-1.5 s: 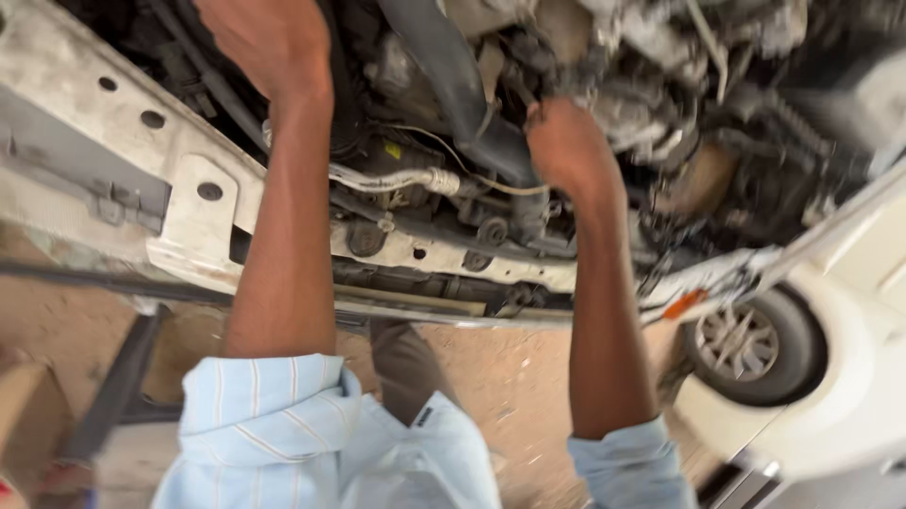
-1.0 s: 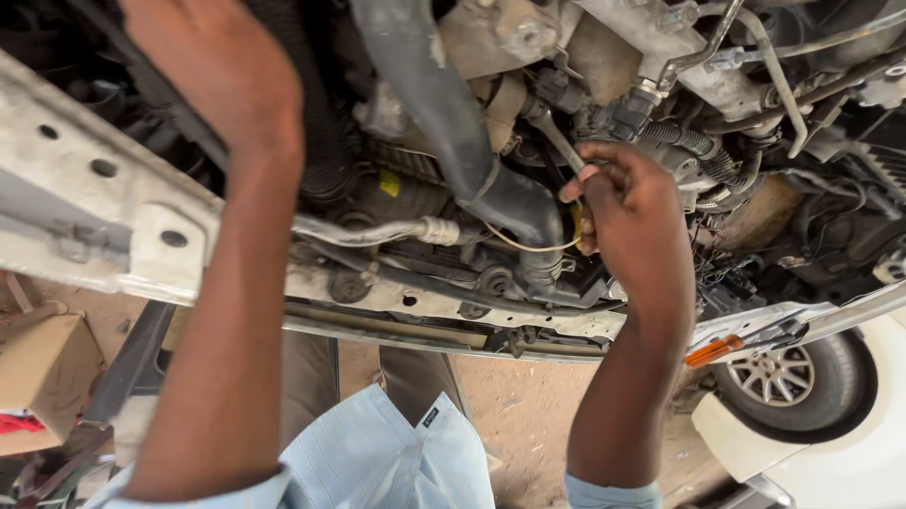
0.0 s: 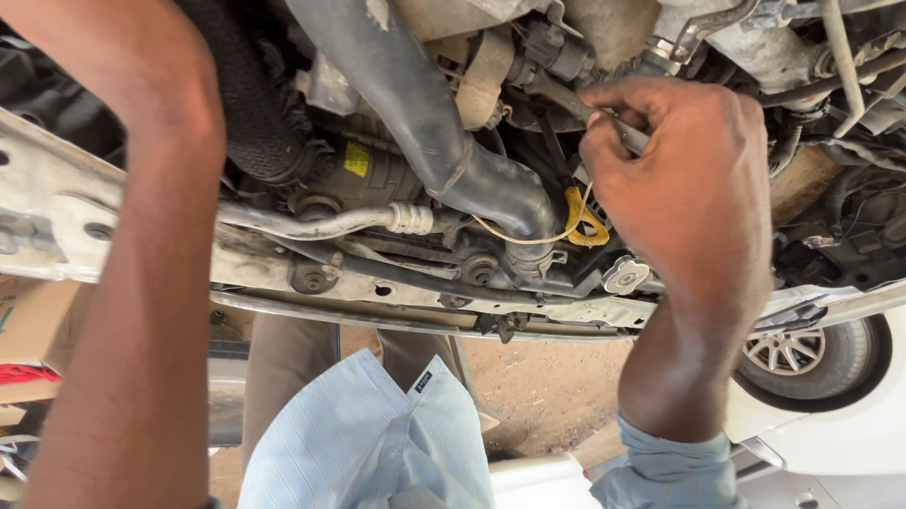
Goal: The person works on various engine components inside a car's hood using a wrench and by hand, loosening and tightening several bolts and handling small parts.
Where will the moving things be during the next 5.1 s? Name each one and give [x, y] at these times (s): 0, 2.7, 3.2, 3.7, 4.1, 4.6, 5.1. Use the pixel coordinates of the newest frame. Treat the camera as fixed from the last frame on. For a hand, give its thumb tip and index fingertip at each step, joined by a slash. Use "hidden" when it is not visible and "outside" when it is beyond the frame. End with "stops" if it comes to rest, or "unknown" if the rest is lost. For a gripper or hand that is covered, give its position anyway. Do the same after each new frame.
silver combination wrench: [595, 116] hidden [574, 164] [539, 158] [562, 151] [550, 129] [537, 124]

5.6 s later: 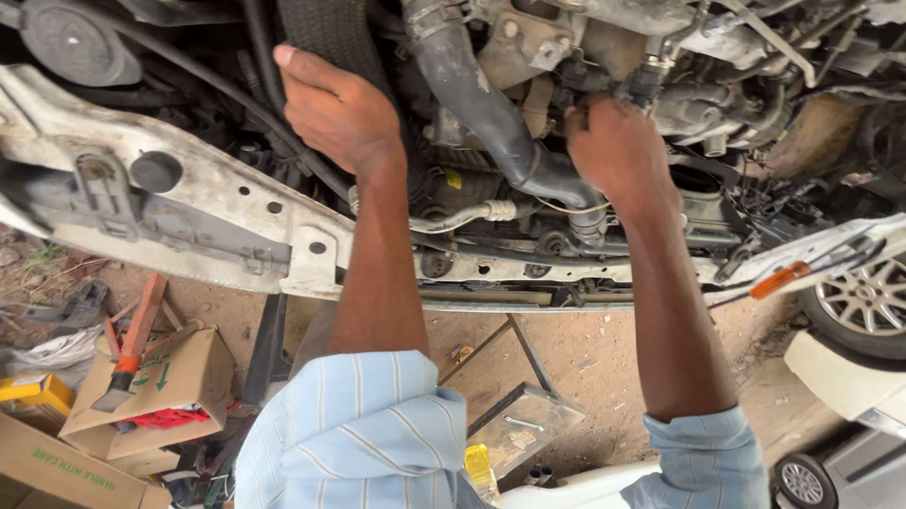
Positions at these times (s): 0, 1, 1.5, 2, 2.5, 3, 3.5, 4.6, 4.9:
silver combination wrench: hidden hidden hidden hidden hidden hidden hidden [638, 214] [636, 147]
left hand: [287, 50]/[342, 79] [285, 42]/[294, 39] [267, 39]/[311, 57] [278, 35]/[278, 25] [686, 201]/[685, 174] [642, 211]/[643, 196] [647, 198]/[640, 197] [602, 227]/[636, 194] [607, 154]/[657, 126]
right hand: [573, 115]/[586, 124] [577, 139]/[581, 138] [570, 142]/[575, 140] [587, 127]/[595, 117] [596, 191]/[619, 170] [600, 211]/[627, 180] [613, 209]/[593, 186] [721, 213]/[723, 213] [647, 172]/[616, 165]

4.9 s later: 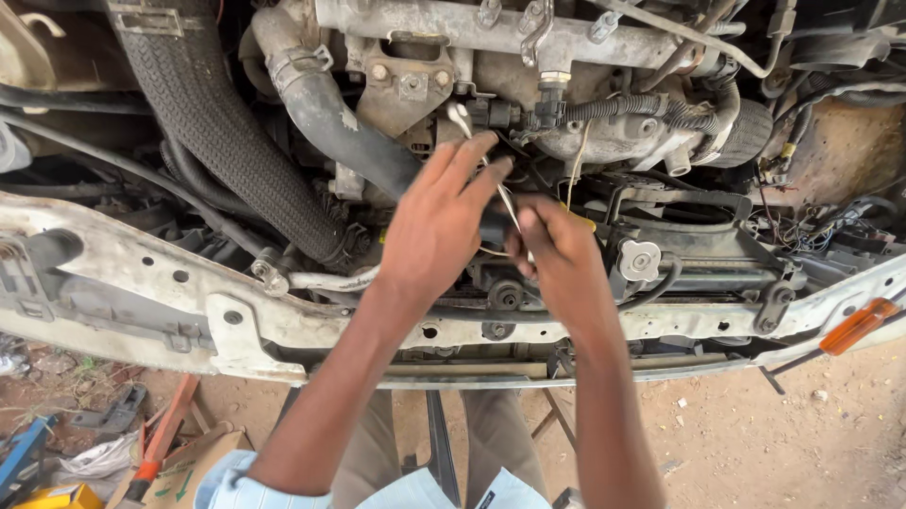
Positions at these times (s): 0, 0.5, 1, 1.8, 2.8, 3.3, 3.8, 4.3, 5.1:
silver combination wrench: [498, 184] [500, 123] [483, 105] [493, 111] [518, 70] [520, 59] [626, 109] [508, 93] [471, 117]
left hand: [466, 196]/[498, 158] [332, 64]/[331, 38] [338, 29]/outside [336, 18]/outside [332, 14]/[333, 3] [334, 17]/outside [331, 22]/[329, 10] [329, 28]/outside [330, 36]/[325, 10]
right hand: [523, 206]/[501, 206] [529, 153]/[522, 146] [513, 132]/[506, 136] [527, 136]/[520, 133] [524, 66]/[546, 66] [521, 56]/[541, 52] [591, 139]/[593, 122] [515, 116]/[487, 84] [487, 154]/[477, 115]

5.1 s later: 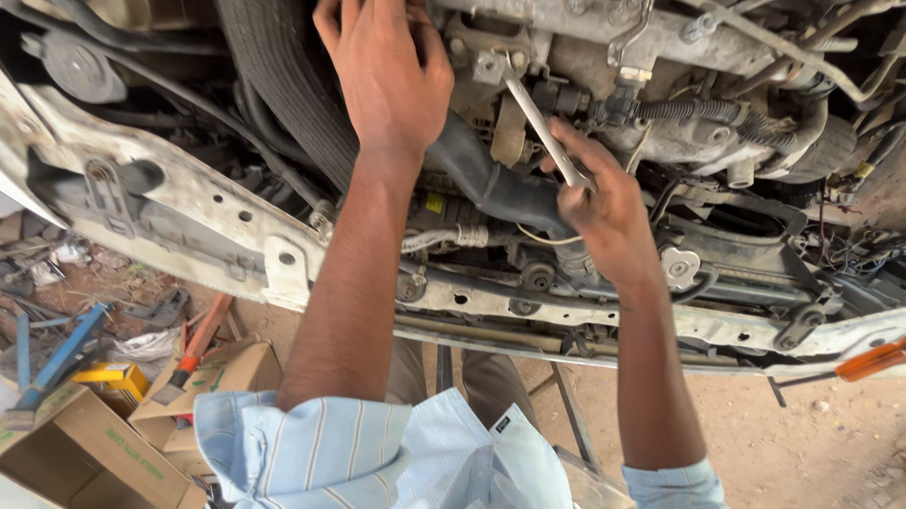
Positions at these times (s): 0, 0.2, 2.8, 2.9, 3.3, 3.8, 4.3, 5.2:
silver combination wrench: [546, 133] [551, 124] [584, 112] [581, 119] [599, 101] [602, 83] [610, 102] [582, 122]
right hand: [556, 177]/[553, 129] [572, 158]/[569, 126] [721, 135]/[701, 131] [735, 147]/[709, 137] [770, 154]/[744, 98] [779, 141]/[741, 93] [779, 148]/[738, 98] [778, 181]/[715, 142]

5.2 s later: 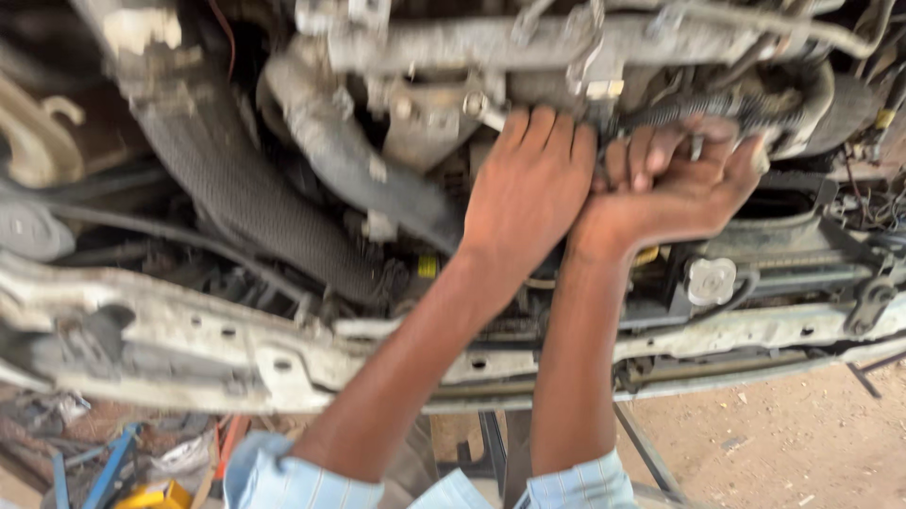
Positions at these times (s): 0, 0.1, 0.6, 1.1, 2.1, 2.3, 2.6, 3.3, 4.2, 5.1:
silver combination wrench: [541, 144] [543, 139] [544, 135] [547, 128] [545, 126] [541, 125] [553, 142] [589, 141] [508, 177] [525, 159]
left hand: [573, 164]/[567, 150] [573, 162]/[566, 145] [573, 156]/[569, 143] [575, 154]/[577, 127] [580, 151]/[586, 84] [587, 149]/[579, 104] [607, 158]/[579, 123] [619, 169]/[621, 155] [533, 201]/[525, 195] [547, 193]/[527, 184]
right hand: [771, 158]/[688, 134] [769, 144]/[681, 129] [780, 141]/[681, 132] [780, 138]/[683, 134] [757, 93]/[680, 107] [747, 87]/[675, 110] [776, 77]/[696, 107] [798, 135]/[739, 156] [522, 256]/[573, 234] [573, 212]/[616, 201]

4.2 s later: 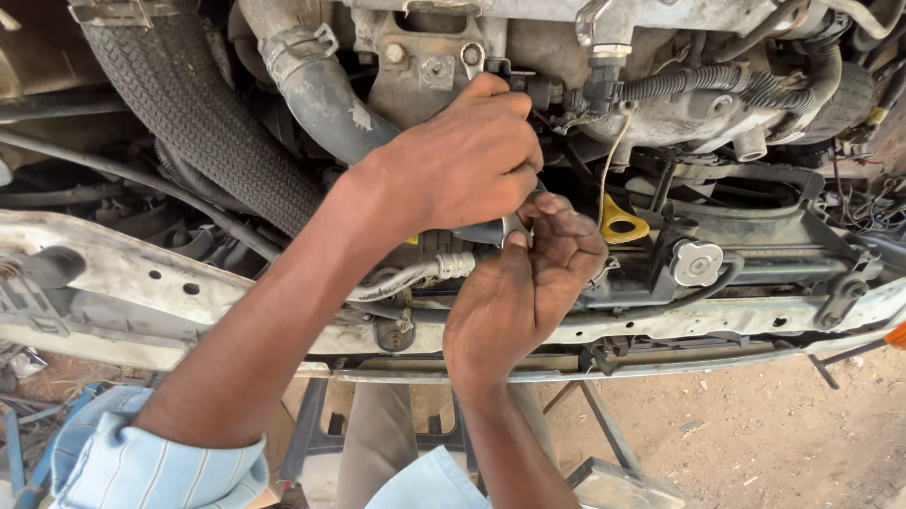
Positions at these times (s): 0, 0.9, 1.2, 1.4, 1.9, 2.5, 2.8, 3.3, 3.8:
silver combination wrench: [495, 158] [513, 141] [521, 126] [522, 131] [520, 108] [529, 81] [539, 85] [545, 115] [486, 164]
left hand: [520, 186]/[511, 180] [534, 178]/[514, 168] [544, 187]/[538, 131] [553, 189]/[539, 123] [561, 146]/[539, 88] [562, 99]/[559, 41] [584, 103]/[576, 33] [570, 136]/[607, 70] [518, 211]/[482, 197]
right hand: [506, 242]/[560, 220] [560, 199]/[605, 189] [627, 167]/[664, 161] [691, 139]/[703, 129] [733, 124]/[713, 87] [760, 25]/[756, 17] [742, 15]/[748, 4] [639, 121]/[662, 101] [523, 217]/[506, 231]

